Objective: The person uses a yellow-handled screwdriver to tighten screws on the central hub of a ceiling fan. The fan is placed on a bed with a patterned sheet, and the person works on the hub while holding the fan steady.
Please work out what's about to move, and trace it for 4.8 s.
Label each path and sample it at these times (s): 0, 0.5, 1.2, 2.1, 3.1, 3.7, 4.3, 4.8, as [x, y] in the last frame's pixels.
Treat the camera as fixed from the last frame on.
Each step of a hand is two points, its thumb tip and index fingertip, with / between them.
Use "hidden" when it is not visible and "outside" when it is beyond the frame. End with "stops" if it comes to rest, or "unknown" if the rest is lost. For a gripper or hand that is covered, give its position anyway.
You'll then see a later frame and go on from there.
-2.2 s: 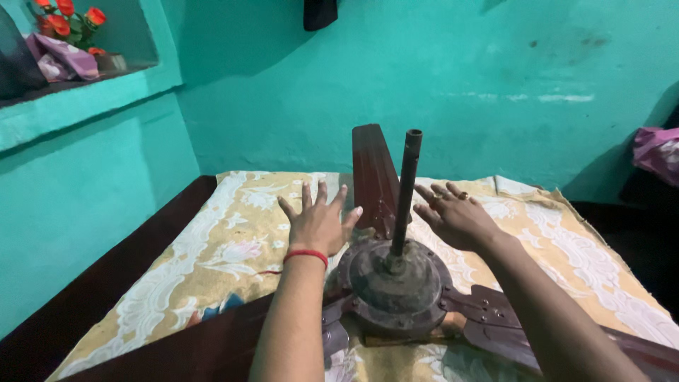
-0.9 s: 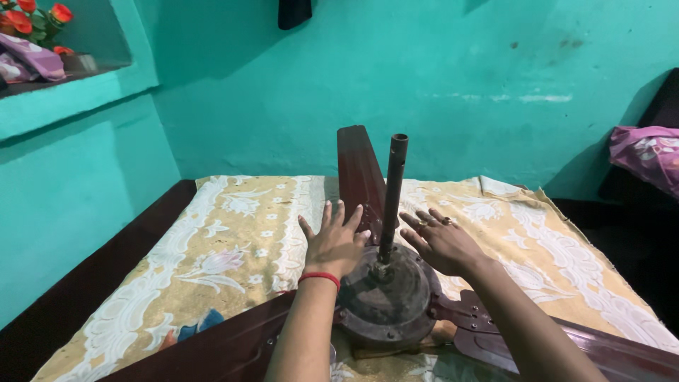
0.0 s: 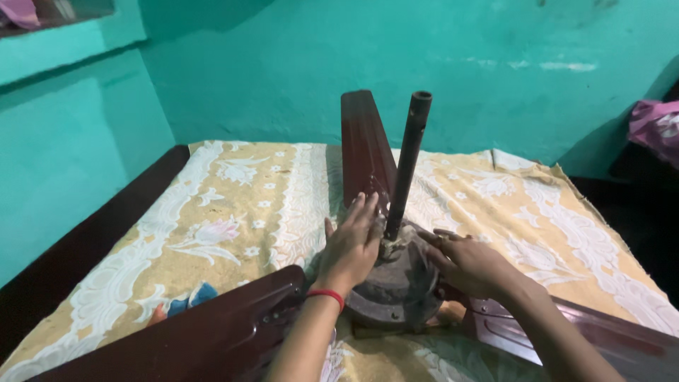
yellow-handled screwdriver: [390, 331] hidden hidden [417, 368] [507, 217] [509, 212] [492, 212] [488, 210]
left hand: [379, 221]/[375, 194] [381, 235]/[377, 200] [401, 267]/[376, 226] [403, 272]/[373, 223] [440, 280]/[438, 259] [430, 276]/[435, 268] [427, 275]/[436, 262] [465, 262]/[460, 243]
right hand: [424, 247]/[423, 230] [414, 319]/[406, 309] [436, 364]/[428, 337] [449, 377]/[439, 364] [492, 233]/[497, 210] [495, 229]/[502, 212] [479, 231]/[487, 218] [478, 231]/[484, 216]

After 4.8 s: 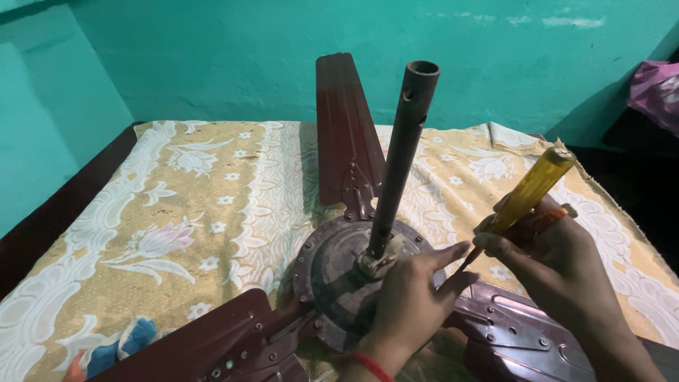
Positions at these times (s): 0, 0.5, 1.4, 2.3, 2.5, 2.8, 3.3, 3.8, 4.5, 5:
yellow-handled screwdriver: [506, 216] [521, 222] [524, 218] [509, 208] [509, 205] [501, 216] [502, 210] [499, 212] [491, 208] [492, 211]
left hand: [475, 280]/[466, 252] [483, 263]/[479, 257] [504, 237]/[498, 210] [485, 247]/[485, 235] [483, 246]/[482, 232] [482, 242]/[479, 232] [498, 233]/[496, 215] [495, 233]/[493, 212] [482, 225]/[483, 208] [482, 227]/[484, 210]
right hand: [491, 242]/[498, 221] [496, 228]/[503, 195] [525, 201]/[533, 190] [533, 205]/[519, 195] [529, 193]/[514, 187] [530, 145]/[534, 156] [533, 134]/[538, 169] [523, 136]/[523, 146] [514, 145]/[513, 160] [517, 147]/[520, 152]

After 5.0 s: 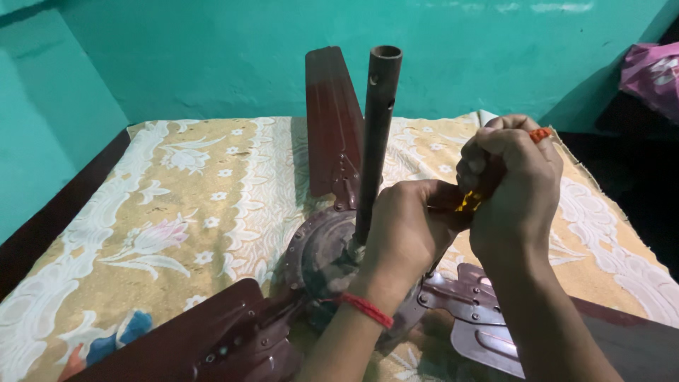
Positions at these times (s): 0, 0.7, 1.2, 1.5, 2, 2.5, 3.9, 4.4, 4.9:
left hand: [463, 214]/[466, 197] [459, 212]/[467, 190] [476, 217]/[466, 193] [463, 211]/[461, 193] [476, 209]/[463, 190] [475, 200]/[469, 190] [485, 206]/[464, 194] [474, 219]/[455, 191] [477, 210]/[466, 195]
right hand: [491, 134]/[495, 139] [482, 141]/[483, 126] [499, 130]/[497, 139] [489, 129]/[482, 138] [472, 163]/[483, 156] [481, 172]/[482, 152] [464, 176]/[480, 167] [480, 177]/[492, 147] [474, 183]/[487, 150]

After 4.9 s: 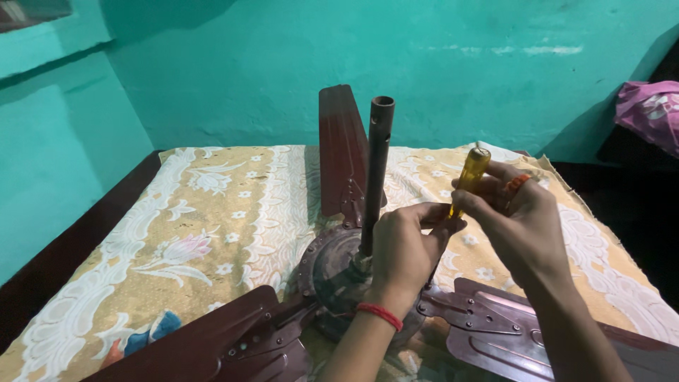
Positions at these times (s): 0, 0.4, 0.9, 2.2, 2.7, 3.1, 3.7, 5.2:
left hand: [462, 220]/[453, 208] [474, 228]/[447, 206] [470, 231]/[450, 220] [466, 219]/[454, 210] [469, 220]/[454, 212] [467, 221]/[456, 212] [470, 229]/[462, 212] [456, 227]/[447, 217]
right hand: [459, 197]/[470, 170] [457, 194]/[473, 171] [456, 194]/[465, 170] [460, 200]/[455, 165] [461, 201]/[457, 166] [462, 203]/[457, 165] [463, 203]/[467, 171] [449, 208]/[455, 190]

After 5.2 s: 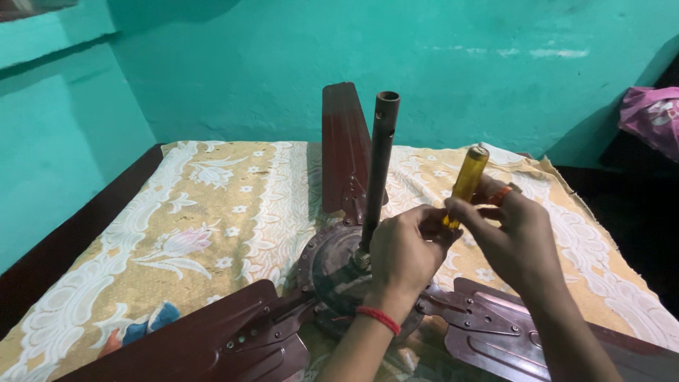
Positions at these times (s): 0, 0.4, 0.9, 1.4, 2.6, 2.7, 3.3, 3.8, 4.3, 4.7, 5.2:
left hand: [458, 228]/[450, 218] [465, 236]/[448, 211] [455, 233]/[448, 222] [453, 239]/[447, 231] [457, 246]/[443, 239] [459, 236]/[449, 221] [468, 235]/[452, 233] [462, 237]/[454, 226] [464, 235]/[457, 225] [473, 233]/[452, 208] [462, 221]/[452, 214]
right hand: [452, 209]/[458, 191] [458, 208]/[461, 194] [446, 211]/[461, 193] [457, 209]/[466, 171] [450, 219]/[466, 189] [453, 220]/[468, 190] [458, 206]/[475, 179] [459, 203]/[478, 179] [461, 203]/[482, 179] [460, 207]/[475, 176] [450, 212]/[468, 173]

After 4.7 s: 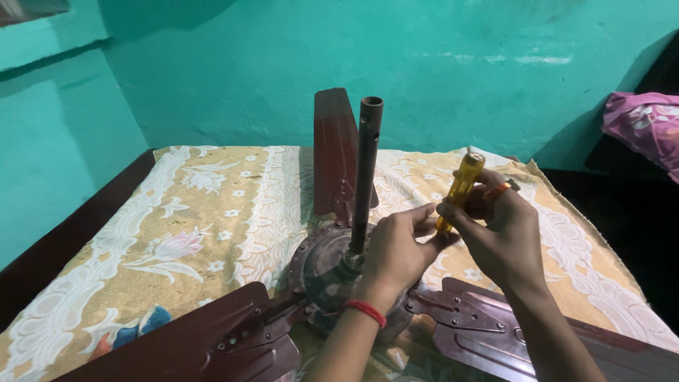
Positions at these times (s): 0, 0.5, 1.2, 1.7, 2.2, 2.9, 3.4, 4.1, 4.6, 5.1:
yellow-handled screwdriver: [449, 213] [445, 206] [446, 203] [445, 203] [440, 204] [439, 204] [448, 204] [452, 203] [450, 208] [439, 208]
left hand: [458, 233]/[438, 209] [448, 221]/[438, 215] [449, 213]/[438, 211] [446, 215]/[442, 199] [451, 220]/[442, 203] stops
right hand: [446, 208]/[460, 178] [436, 213]/[454, 175] [442, 205]/[463, 165] [446, 195]/[453, 164] [444, 199]/[467, 150] [441, 197]/[443, 173] [442, 194]/[444, 176] [446, 195]/[486, 147] [439, 197]/[488, 157] [438, 204]/[450, 150]

